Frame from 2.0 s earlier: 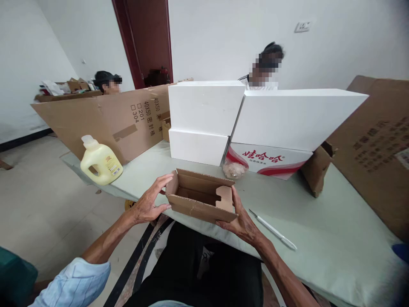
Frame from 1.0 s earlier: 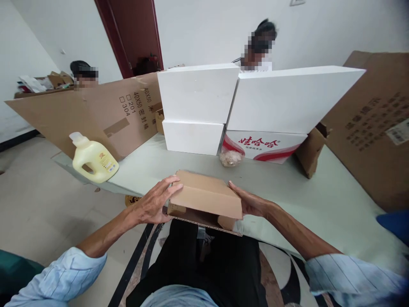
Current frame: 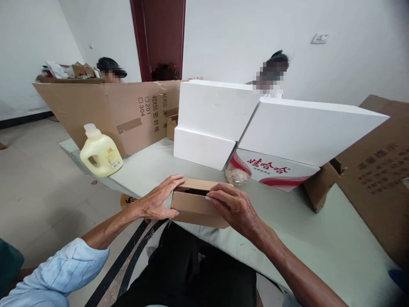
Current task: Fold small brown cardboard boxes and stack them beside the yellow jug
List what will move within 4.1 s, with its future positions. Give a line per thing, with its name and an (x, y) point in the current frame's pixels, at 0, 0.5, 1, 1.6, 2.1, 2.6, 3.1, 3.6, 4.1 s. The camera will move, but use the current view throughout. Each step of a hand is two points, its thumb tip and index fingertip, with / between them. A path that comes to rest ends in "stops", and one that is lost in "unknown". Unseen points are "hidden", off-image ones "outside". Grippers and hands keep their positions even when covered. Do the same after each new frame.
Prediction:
small brown cardboard box: (198, 203) (197, 202) (198, 202) (206, 204) (211, 198) stops
small piece of clear tape: (208, 198) (206, 194) (206, 197) (248, 175) (245, 176) (242, 174) stops
left hand: (175, 211)/(187, 181) (175, 207)/(189, 178) (178, 212)/(194, 185) (179, 214)/(194, 189) (185, 202)/(202, 176) (225, 176)/(240, 178) (225, 181)/(238, 183) (226, 180)/(240, 180) (224, 183)/(238, 182)
right hand: (211, 196)/(205, 198) (210, 193)/(205, 195) (211, 194)/(206, 198) (249, 175)/(247, 181) (242, 177)/(245, 181) (245, 175)/(243, 179) stops

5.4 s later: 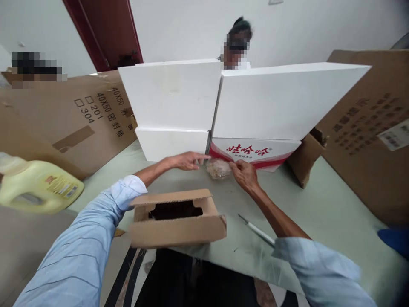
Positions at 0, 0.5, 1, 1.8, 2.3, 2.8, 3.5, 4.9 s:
small brown cardboard box: (176, 219) (174, 228) (173, 235) (173, 239) (174, 232) (188, 246) (190, 258) (222, 204)
left hand: (195, 164)/(206, 158) (142, 214)/(155, 214) (142, 219)/(146, 225) (125, 260)/(126, 222) (136, 236)/(119, 213) (165, 220)/(140, 195) (145, 251)/(124, 228) (197, 241)/(192, 224)
right hand: (229, 163)/(232, 171) (207, 236)/(205, 221) unknown

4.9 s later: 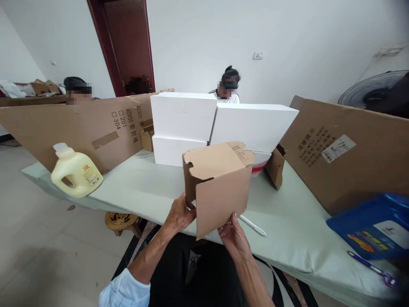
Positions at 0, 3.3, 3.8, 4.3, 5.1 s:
small brown cardboard box: (217, 188) hidden hidden (281, 162) (281, 162)
small brown cardboard box: hidden (142, 142) (143, 172) (189, 204) (195, 219)
left hand: (200, 209)/(197, 200) (143, 143)/(140, 139) (127, 177)/(129, 179) (161, 206)/(163, 211) (162, 228)/(177, 200)

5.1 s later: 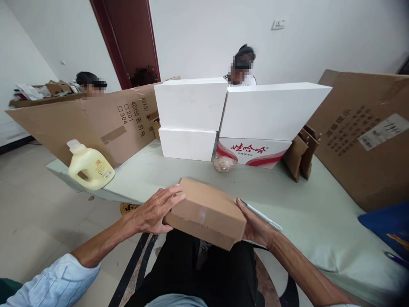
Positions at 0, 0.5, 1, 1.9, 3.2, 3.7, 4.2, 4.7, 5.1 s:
small brown cardboard box: (204, 213) (198, 196) (196, 195) (197, 196) (192, 192) (194, 194) (192, 198) stops
white utility knife: (263, 217) hidden hidden (253, 190) hidden (245, 209) (253, 215) stops
small piece of clear tape: (203, 213) (192, 184) stops
left hand: (171, 221)/(185, 195) (175, 208)/(181, 180) (176, 211)/(182, 184) (177, 213)/(180, 195) (175, 214)/(176, 196) (173, 216)/(180, 194) (173, 197)/(179, 189) (174, 194)/(181, 190) (174, 193)/(183, 190)
right hand: (233, 199)/(217, 208) (237, 190)/(231, 190) (218, 192)/(215, 187) (253, 195)/(256, 200) unknown

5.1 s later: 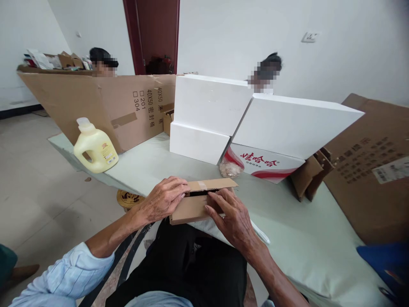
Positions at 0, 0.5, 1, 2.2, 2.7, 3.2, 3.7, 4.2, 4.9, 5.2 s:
left hand: (183, 193)/(192, 191) (181, 195)/(192, 196) (185, 194)/(193, 199) (202, 199)/(202, 205) (200, 200)/(203, 198) (200, 198)/(200, 205) (198, 198)/(199, 204) (196, 199)/(198, 207) (190, 199)/(197, 198) (192, 195)/(198, 194)
right hand: (208, 203)/(207, 195) (216, 200)/(216, 193) (216, 201)/(215, 199) (216, 198)/(213, 201) (215, 198)/(212, 201) (215, 198)/(211, 202) (215, 199)/(212, 202) (214, 198)/(211, 203) (214, 201)/(210, 205) (214, 204)/(209, 202)

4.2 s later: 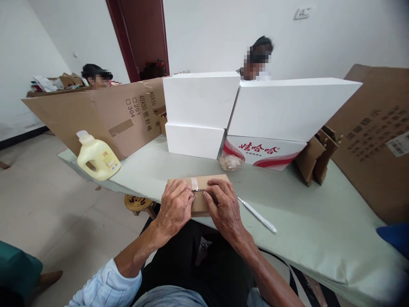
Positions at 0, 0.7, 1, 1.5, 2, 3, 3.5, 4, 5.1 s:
small brown cardboard box: (199, 196) (196, 198) (195, 199) (196, 198) (196, 197) (195, 198) (194, 200) (195, 203) (199, 197)
small piece of clear tape: (194, 184) (194, 184) (194, 184) (193, 188) (194, 189) (192, 190) (190, 183) (209, 150) hidden
left hand: (190, 193)/(193, 202) (184, 194)/(190, 193) (187, 190)/(192, 188) (191, 190)/(191, 195) (193, 187)/(191, 192) (192, 189)/(189, 194) (192, 182)/(187, 184) (207, 150)/(205, 153) (228, 165)/(235, 160)
right hand: (208, 191)/(205, 196) (208, 194)/(203, 198) (208, 197)/(202, 195) (207, 196)/(201, 192) (206, 196)/(201, 191) (205, 199)/(200, 193) (206, 201)/(200, 194) (209, 205)/(200, 199) (207, 205)/(204, 193)

